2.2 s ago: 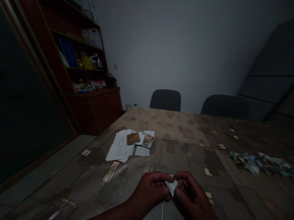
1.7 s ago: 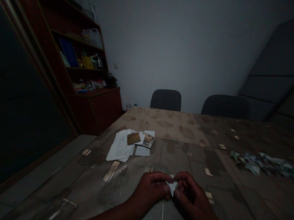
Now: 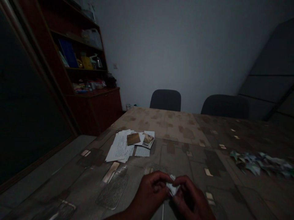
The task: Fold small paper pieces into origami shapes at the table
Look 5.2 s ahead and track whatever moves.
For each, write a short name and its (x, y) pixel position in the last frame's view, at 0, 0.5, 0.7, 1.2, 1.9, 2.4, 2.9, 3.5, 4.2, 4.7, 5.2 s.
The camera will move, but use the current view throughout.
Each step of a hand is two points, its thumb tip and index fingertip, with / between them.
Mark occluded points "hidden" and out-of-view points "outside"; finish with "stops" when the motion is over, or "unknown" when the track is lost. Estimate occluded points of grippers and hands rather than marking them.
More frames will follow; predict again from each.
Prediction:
small folded white paper: (173, 188) (171, 186) (171, 186) (170, 187) (172, 192) (173, 193) (174, 194) (175, 195) (175, 197) stops
left hand: (168, 193)/(172, 185) (166, 194)/(172, 183) (166, 195)/(173, 184) (168, 193)/(176, 184) (175, 203)/(180, 181) (178, 204)/(180, 184) (179, 209)/(184, 193) (180, 205)/(184, 193) (180, 206)/(184, 194) (180, 205)/(185, 193) (182, 208)/(185, 197)
right hand: (173, 195)/(173, 189) (178, 195)/(174, 191) (180, 193)/(175, 194) (177, 195)/(173, 195) (181, 194)/(176, 195) (180, 191)/(176, 191) (180, 192)/(175, 191) (178, 197)/(176, 194) (180, 195)/(179, 198) (181, 195)/(176, 194) (182, 199)/(177, 197)

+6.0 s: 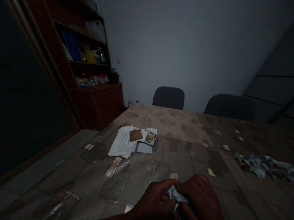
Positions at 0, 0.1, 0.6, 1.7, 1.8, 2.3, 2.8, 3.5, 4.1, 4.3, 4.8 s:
small folded white paper: (176, 196) (176, 196) (174, 197) (173, 195) (173, 195) (173, 196) (174, 199) (172, 194) (172, 193) (172, 195) (172, 191)
left hand: (177, 207)/(183, 189) (176, 209)/(184, 193) (175, 205)/(183, 192) (172, 205)/(182, 193) (172, 206)/(182, 195) (172, 200)/(181, 197) (178, 190)/(180, 197) (177, 184)/(173, 192) (177, 182)/(169, 191) (177, 185)/(169, 192) (176, 181)/(168, 189)
right hand: (184, 199)/(181, 199) (184, 199)/(180, 201) (178, 208)/(176, 196) (180, 197)/(176, 197) (180, 197)/(176, 198) (179, 193)/(176, 198) (180, 190)/(178, 197) (180, 189)/(179, 191) (179, 188)/(176, 192) (178, 189)/(177, 193) (180, 185)/(176, 192)

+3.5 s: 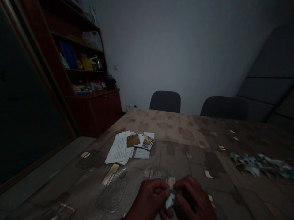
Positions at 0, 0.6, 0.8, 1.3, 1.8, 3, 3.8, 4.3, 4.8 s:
left hand: (174, 188)/(171, 197) (174, 186)/(167, 196) (174, 189)/(167, 198) (173, 185)/(166, 195) (173, 191)/(164, 196) (174, 186)/(169, 199) (175, 200)/(171, 201) (175, 208)/(172, 203) (171, 207)/(171, 192)
right hand: (178, 193)/(177, 196) (177, 192)/(175, 197) (176, 194)/(175, 198) (178, 190)/(174, 197) (175, 194)/(173, 195) (174, 192)/(174, 196) (176, 191)/(177, 200) (180, 184)/(182, 196) (177, 187)/(180, 199)

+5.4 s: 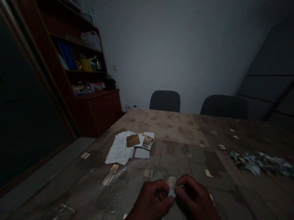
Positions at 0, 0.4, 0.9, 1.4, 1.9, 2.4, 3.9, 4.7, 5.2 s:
small folded white paper: (173, 192) (175, 190) (176, 190) (177, 191) (175, 192) (177, 199) (171, 189) (170, 195) (170, 198)
left hand: (172, 200)/(168, 201) (174, 194)/(169, 202) (175, 195)/(171, 202) (172, 190)/(169, 190) (173, 198)/(170, 200) (171, 197)/(173, 203) (170, 189)/(166, 188) (166, 193)/(167, 196) (161, 194)/(163, 199)
right hand: (176, 189)/(177, 193) (175, 189)/(177, 197) (176, 187)/(180, 197) (177, 186)/(182, 194) (175, 191)/(178, 198) (174, 200)/(175, 205) (178, 187)/(175, 196) (174, 191)/(175, 200) (176, 195)/(174, 196)

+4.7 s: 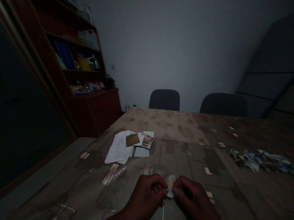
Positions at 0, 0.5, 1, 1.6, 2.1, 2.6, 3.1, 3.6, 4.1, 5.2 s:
small folded white paper: (170, 193) (170, 196) (167, 194) (166, 193) (167, 193) (167, 193) (169, 192) (165, 192) (170, 191) (171, 187)
left hand: (166, 192)/(167, 194) (161, 192)/(163, 197) (161, 194)/(162, 201) (163, 200)/(163, 201) (159, 216)/(166, 200) (158, 215)/(159, 200) (159, 209)/(158, 206) (163, 196)/(168, 192) (169, 194)/(172, 198) (164, 197)/(170, 186)
right hand: (173, 190)/(175, 198) (176, 193)/(174, 194) (167, 193)/(171, 198) (173, 198)/(168, 197) (175, 200)/(171, 200) (175, 198)/(175, 200) (176, 197)/(176, 192) (175, 195)/(176, 199) (177, 182)/(175, 183) (170, 194)/(171, 198)

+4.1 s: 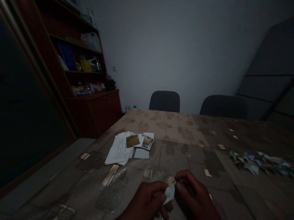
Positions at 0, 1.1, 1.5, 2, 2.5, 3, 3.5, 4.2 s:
left hand: (169, 196)/(171, 200) (164, 199)/(169, 187) (166, 197)/(169, 186) (166, 199)/(171, 189) (165, 207)/(172, 187) (164, 206)/(172, 188) (166, 195)/(172, 183) (167, 195)/(173, 183)
right hand: (176, 183)/(175, 185) (170, 196)/(170, 199) (171, 194)/(173, 201) (171, 195)/(174, 202) (171, 194)/(177, 203) (172, 193)/(177, 202) (171, 195)/(169, 202) (171, 195)/(176, 204)

